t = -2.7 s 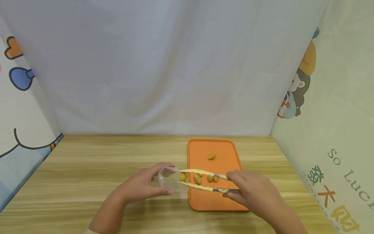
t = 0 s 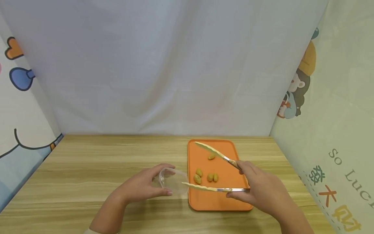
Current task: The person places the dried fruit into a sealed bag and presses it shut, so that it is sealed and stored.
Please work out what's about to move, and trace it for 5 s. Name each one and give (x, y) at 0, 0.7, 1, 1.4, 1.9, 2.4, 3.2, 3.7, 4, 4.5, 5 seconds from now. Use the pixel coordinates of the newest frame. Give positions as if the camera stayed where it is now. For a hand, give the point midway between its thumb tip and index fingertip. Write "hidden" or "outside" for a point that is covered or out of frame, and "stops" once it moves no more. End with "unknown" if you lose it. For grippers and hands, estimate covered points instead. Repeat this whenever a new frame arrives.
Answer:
yellow kitchen tongs: (221, 174) (230, 170) (233, 171) (235, 178) (231, 179) (231, 180) (232, 181) (233, 177) (229, 171) (230, 173) (227, 176)
clear zip bag: (173, 181) (175, 181) (175, 181) (174, 181) (168, 175) (168, 175) (168, 175) (171, 177) (172, 176) (177, 183) (177, 183)
yellow dried fruit: (216, 177) (216, 177) (216, 177) (216, 177) (216, 177) (216, 177) (210, 174) (210, 171) (206, 163) (206, 168) (202, 171)
left hand: (173, 175) (174, 176) (175, 176) (173, 176) (168, 170) (168, 169) (168, 170) (170, 172) (172, 171) (176, 177) (176, 177)
right hand: (226, 178) (233, 175) (237, 176) (239, 183) (235, 184) (236, 185) (238, 187) (239, 183) (236, 177) (236, 175) (233, 178)

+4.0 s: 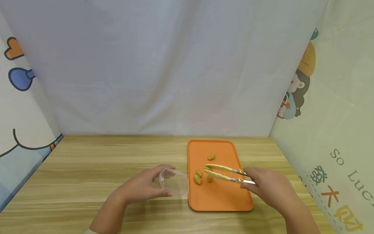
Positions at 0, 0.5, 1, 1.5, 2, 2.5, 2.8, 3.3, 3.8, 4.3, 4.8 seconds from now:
yellow kitchen tongs: (231, 175) (233, 177) (229, 180) (221, 182) (214, 185) (206, 186) (206, 186) (214, 176) (220, 173) (225, 166) (224, 171)
clear zip bag: (174, 182) (179, 189) (179, 188) (176, 185) (175, 184) (171, 181) (171, 181) (174, 182) (173, 182) (170, 175) (169, 174)
yellow dried fruit: (208, 168) (207, 172) (203, 177) (191, 176) (184, 177) (176, 179) hidden hidden hidden hidden hidden
left hand: (173, 177) (178, 183) (178, 183) (175, 179) (175, 179) (173, 177) (173, 177) (173, 177) (173, 176) (170, 170) unknown
right hand: (238, 181) (238, 179) (235, 182) (227, 185) (222, 188) (214, 189) (213, 188) (219, 180) (225, 176) (229, 169) (228, 172)

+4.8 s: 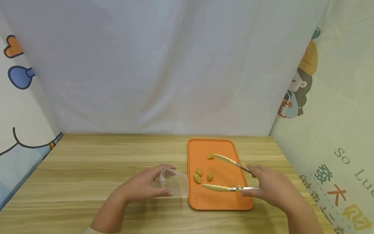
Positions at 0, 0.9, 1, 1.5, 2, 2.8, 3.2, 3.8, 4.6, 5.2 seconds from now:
yellow kitchen tongs: (233, 177) (232, 182) (232, 181) (233, 181) (232, 180) (232, 179) (228, 171) (226, 171) (222, 177) (211, 180)
yellow dried fruit: (210, 177) (210, 177) (210, 177) (210, 177) (210, 177) (208, 173) (201, 164) (196, 164) (190, 170) (181, 174)
right hand: (237, 177) (237, 186) (238, 186) (239, 186) (238, 186) (237, 182) (234, 172) (233, 172) (229, 178) (218, 181)

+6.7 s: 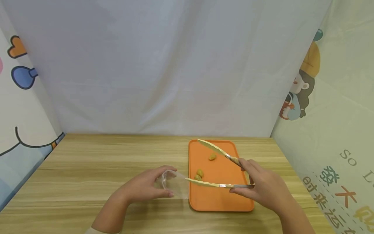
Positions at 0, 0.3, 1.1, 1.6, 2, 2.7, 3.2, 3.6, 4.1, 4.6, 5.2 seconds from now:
yellow kitchen tongs: (223, 170) (225, 169) (225, 178) (222, 184) (221, 186) (222, 186) (222, 184) (222, 176) (221, 172) (224, 178) (236, 196)
clear zip bag: (175, 183) (175, 183) (175, 184) (175, 184) (175, 183) (174, 184) (174, 183) (175, 184) (175, 184) (178, 190) (189, 206)
yellow dried fruit: (198, 179) (198, 179) (198, 179) (198, 179) (198, 179) (200, 181) (199, 179) (196, 168) (193, 164) (191, 170) (193, 187)
left hand: (175, 178) (175, 178) (175, 178) (175, 178) (175, 177) (175, 177) (174, 177) (175, 177) (175, 177) (178, 183) (189, 198)
right hand: (228, 174) (230, 172) (230, 177) (227, 184) (226, 186) (228, 189) (228, 185) (227, 177) (228, 174) (233, 179) (244, 198)

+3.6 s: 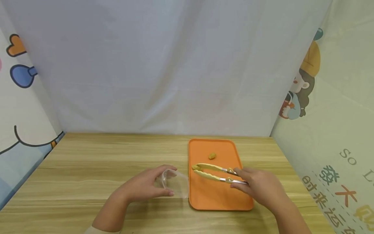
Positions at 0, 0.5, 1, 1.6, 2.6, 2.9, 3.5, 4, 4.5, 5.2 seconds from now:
yellow kitchen tongs: (221, 175) (221, 171) (224, 177) (236, 195) (237, 192) (233, 180) (225, 163) (223, 171) (222, 175) (221, 176)
clear zip bag: (175, 183) (175, 183) (178, 189) (189, 205) (192, 205) (186, 199) (174, 183) stops
yellow dried fruit: (196, 168) (193, 162) (193, 171) (204, 195) hidden hidden hidden hidden hidden hidden
left hand: (175, 176) (175, 176) (177, 182) (189, 197) (191, 198) (186, 192) (174, 176) stops
right hand: (227, 176) (228, 173) (233, 178) (244, 197) (245, 194) (239, 183) (229, 167) (227, 173) (230, 181) (229, 182)

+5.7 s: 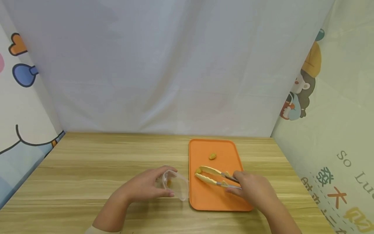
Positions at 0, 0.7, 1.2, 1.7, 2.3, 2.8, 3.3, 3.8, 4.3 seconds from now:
yellow kitchen tongs: (220, 179) (220, 172) (217, 170) (213, 179) (214, 186) (217, 183) (229, 158) (227, 154) (226, 161)
clear zip bag: (175, 185) (175, 184) (175, 185) (175, 185) (179, 189) (179, 188) (176, 186) (170, 174) (170, 174)
yellow dried fruit: (199, 171) (196, 162) (188, 160) (181, 171) (180, 180) hidden hidden hidden hidden
left hand: (175, 178) (175, 179) (175, 179) (175, 179) (179, 181) (179, 182) (176, 179) (170, 168) (170, 168)
right hand: (228, 185) (228, 180) (226, 176) (222, 181) (224, 188) (225, 185) (233, 165) (229, 158) (227, 164)

